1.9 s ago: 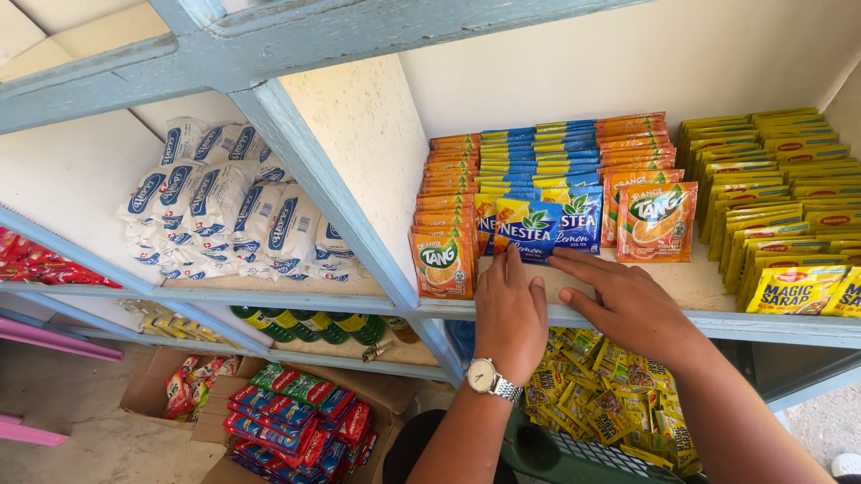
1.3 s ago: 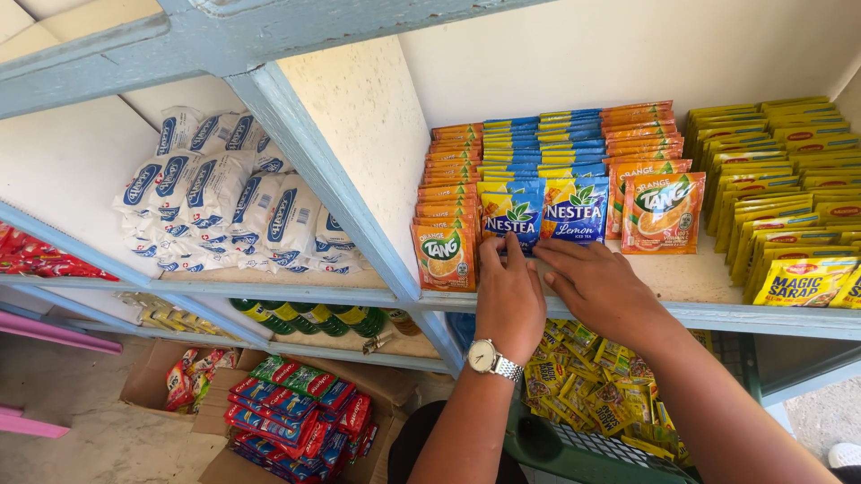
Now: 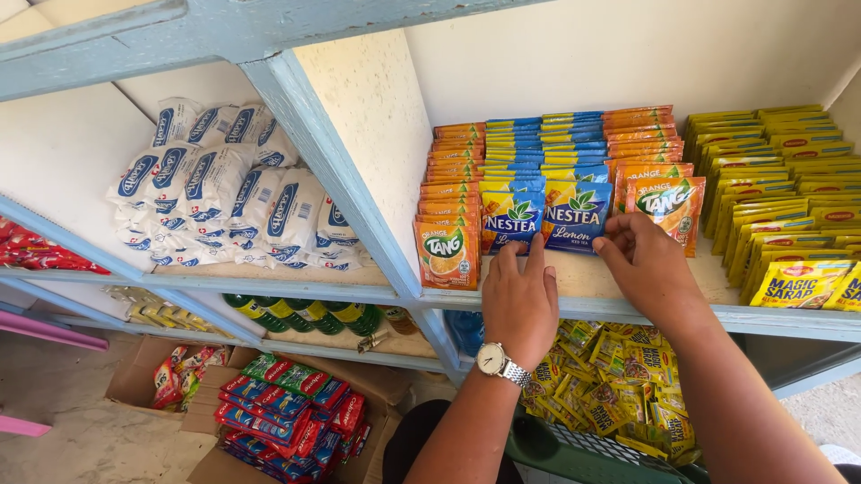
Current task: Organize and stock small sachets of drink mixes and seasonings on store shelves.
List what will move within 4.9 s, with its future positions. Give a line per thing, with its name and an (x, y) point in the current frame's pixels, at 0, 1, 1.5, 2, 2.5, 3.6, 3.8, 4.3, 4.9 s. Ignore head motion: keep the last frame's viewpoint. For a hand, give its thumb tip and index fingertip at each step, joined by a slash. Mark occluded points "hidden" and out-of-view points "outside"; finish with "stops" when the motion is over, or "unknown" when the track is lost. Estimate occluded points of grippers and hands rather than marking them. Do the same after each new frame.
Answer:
blue Nestea lemon sachet: (576, 216) (565, 241) (526, 224) (523, 220) (525, 225) (524, 222) (524, 222) (524, 222) hidden
blue Nestea lemon sachet: hidden (580, 191) (580, 191) (580, 191) (580, 191) (590, 202) (599, 213) (616, 236) (542, 223)
orange Tang sachet: (666, 212) (666, 212) (666, 212) (666, 212) (666, 212) (659, 264) (658, 271) (677, 255) (677, 255)
left hand: (551, 270)/(537, 235) (554, 279)/(527, 240) (550, 274)/(519, 245) (565, 275)/(522, 248) (571, 277)/(533, 256) (627, 276)/(578, 233) (626, 278)/(588, 232) (631, 313)/(594, 247) (569, 304)/(519, 251)
right hand: (595, 240)/(610, 227) (593, 260)/(605, 253) (557, 240)/(569, 236) (553, 241)/(566, 235) (613, 197)/(614, 174) (614, 208)/(624, 176) (614, 226)/(635, 200) (643, 247)/(658, 220) (551, 264)/(568, 202)

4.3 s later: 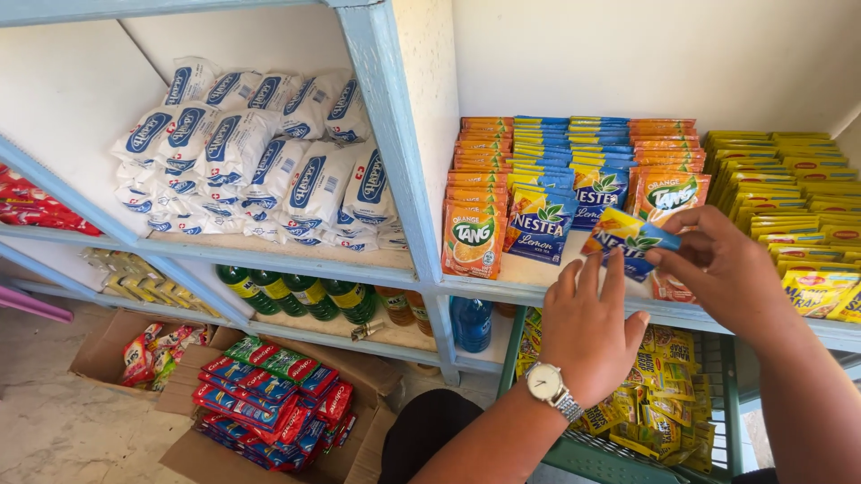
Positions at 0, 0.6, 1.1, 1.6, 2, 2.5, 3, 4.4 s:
blue Nestea lemon sachet: (630, 245) (556, 228) (539, 222) (543, 224) (540, 232) stops
blue Nestea lemon sachet: (597, 196) (597, 196) (597, 196) (597, 196) (597, 196) (597, 196) (597, 196) (662, 194)
left hand: (644, 318)/(614, 252) (581, 306)/(536, 252) (577, 297)/(534, 248) (575, 288)/(533, 244) (586, 298)/(552, 256) (649, 263)/(622, 215) (662, 272)/(622, 250) (616, 180)/(623, 168)
right hand: (657, 257)/(673, 232) (564, 267)/(586, 209) (552, 253)/(564, 187) (566, 259)/(589, 197) (618, 227)/(629, 179) (667, 186)/(664, 162) (676, 272)/(678, 227) (642, 255)/(635, 228)

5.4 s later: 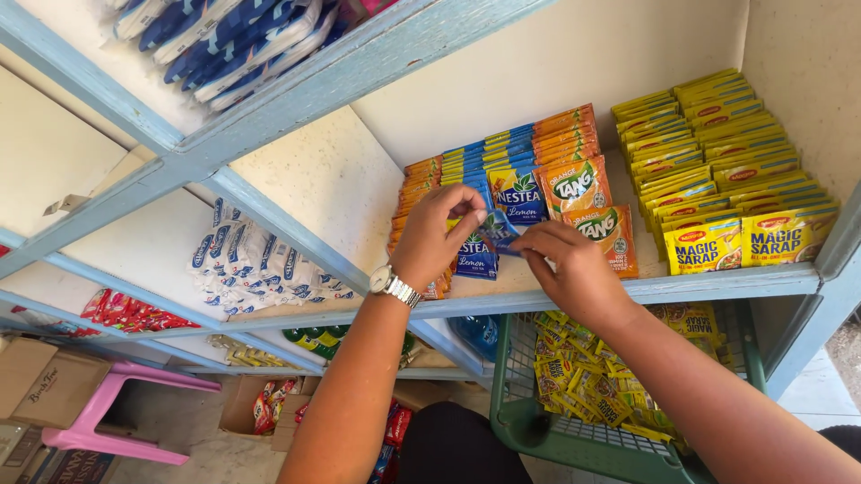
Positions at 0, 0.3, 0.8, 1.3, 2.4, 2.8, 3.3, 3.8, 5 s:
blue Nestea lemon sachet: (498, 231) (480, 251) (494, 246) (490, 248) (418, 292) (418, 292) (418, 292) (418, 292) hidden
blue Nestea lemon sachet: (518, 195) (518, 195) (518, 195) (518, 195) (518, 195) (517, 213) (502, 208) (506, 212) (466, 267)
left hand: (484, 214)/(477, 211) (473, 280)/(474, 236) (476, 277)/(479, 236) (471, 283)/(468, 232) (484, 204)/(495, 182) (493, 214)/(492, 195) (480, 211)/(482, 198) (483, 201)/(483, 192) (436, 261)/(440, 253)
right hand: (529, 253)/(520, 241) (499, 296)/(493, 273) (496, 313)/(494, 276) (493, 320)/(497, 278) (511, 287)/(518, 248) (516, 286)/(521, 244) (506, 278)/(517, 227) (519, 248)/(527, 218) (480, 295)/(498, 283)

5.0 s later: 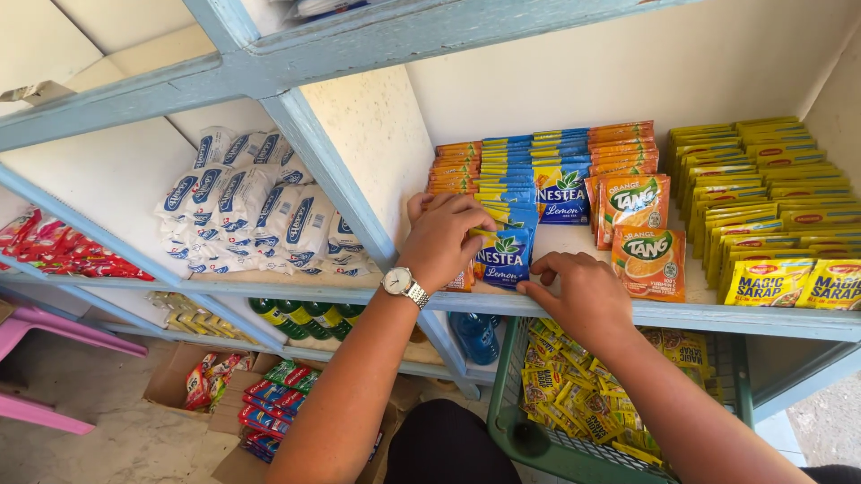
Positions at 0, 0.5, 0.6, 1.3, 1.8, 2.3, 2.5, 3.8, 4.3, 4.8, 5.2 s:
blue Nestea lemon sachet: (504, 254) (511, 251) (514, 250) (516, 241) (516, 248) (523, 249) (523, 249) (526, 243) stops
left hand: (482, 242)/(489, 234) (492, 237)/(501, 221) (494, 235)/(501, 220) (487, 240)/(508, 202) (522, 286)/(517, 256) (542, 280)/(510, 256) (544, 274)/(512, 252) (534, 265)/(514, 237) (532, 264)/(511, 230) (532, 266)/(517, 220) (533, 265)/(515, 220)
right hand: (522, 285)/(541, 276) (522, 279)/(547, 262) (523, 275)/(550, 249) (525, 278)/(546, 222) (547, 257)/(551, 222) (548, 254)/(541, 218) (547, 249)/(539, 223) (552, 185)/(544, 163) (540, 178)/(541, 173) (548, 187)/(537, 181) (557, 205)/(554, 175)

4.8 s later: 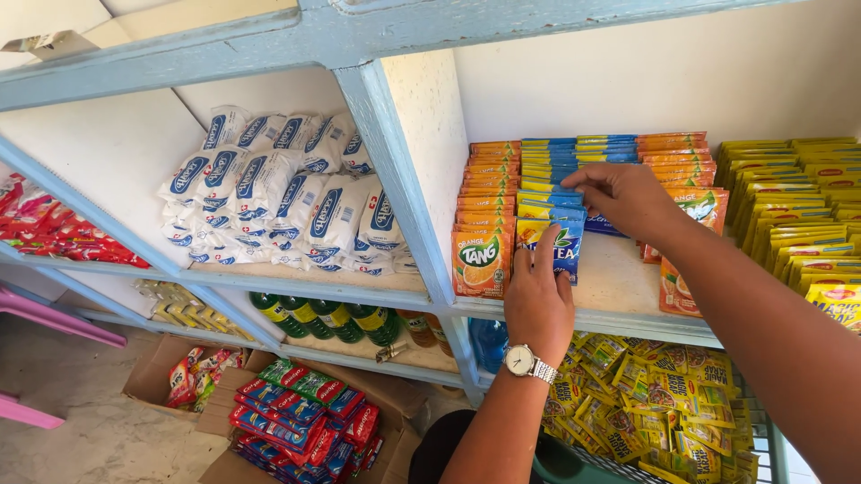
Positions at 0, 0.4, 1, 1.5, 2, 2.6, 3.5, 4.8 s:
blue Nestea lemon sachet: (600, 222) (600, 222) (600, 222) (600, 222) (600, 222) (608, 195) (652, 223) (535, 251)
left hand: (563, 276)/(553, 225) (565, 274)/(552, 225) (563, 273)/(550, 220) (586, 284)/(583, 253) (659, 276)/(644, 226) (648, 257)/(612, 213) (677, 316)/(641, 249) (597, 327)/(538, 279)
right hand: (581, 193)/(568, 185) (588, 212)/(587, 180) (593, 216)/(604, 185) (653, 205)/(655, 183) (654, 204)/(647, 167) (628, 184)/(637, 176) (692, 217)/(701, 207) (559, 261)/(547, 220)

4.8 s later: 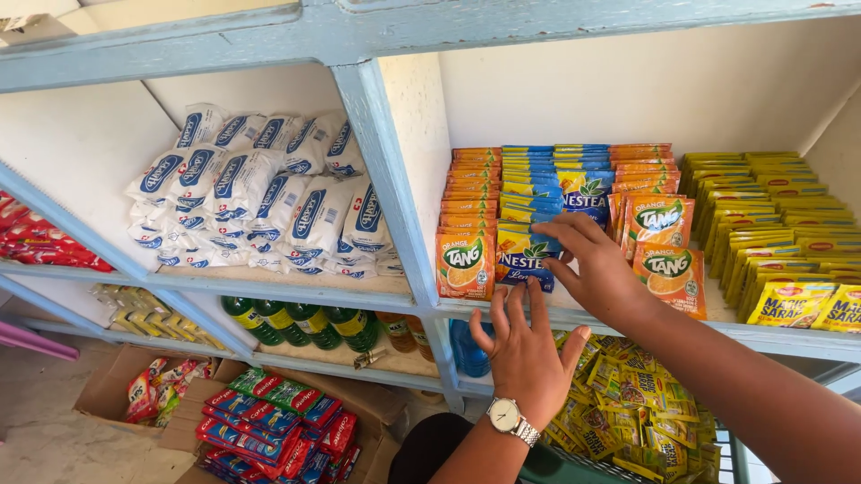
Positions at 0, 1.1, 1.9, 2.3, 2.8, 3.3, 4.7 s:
blue Nestea lemon sachet: (585, 196) (585, 196) (595, 205) (598, 211) (596, 245) (580, 274) (528, 261)
left hand: (587, 328)/(529, 283) (643, 306)/(616, 246) (633, 271)/(595, 223) (634, 280)/(598, 228) (651, 320)/(610, 264) (657, 375)/(593, 302) (576, 349)/(524, 288)
right hand: (549, 265)/(538, 226) (614, 206)/(608, 177) (614, 194)/(618, 187) (630, 197)/(628, 193) (627, 230)/(607, 218) (607, 263)/(596, 249) (550, 294)/(542, 237)

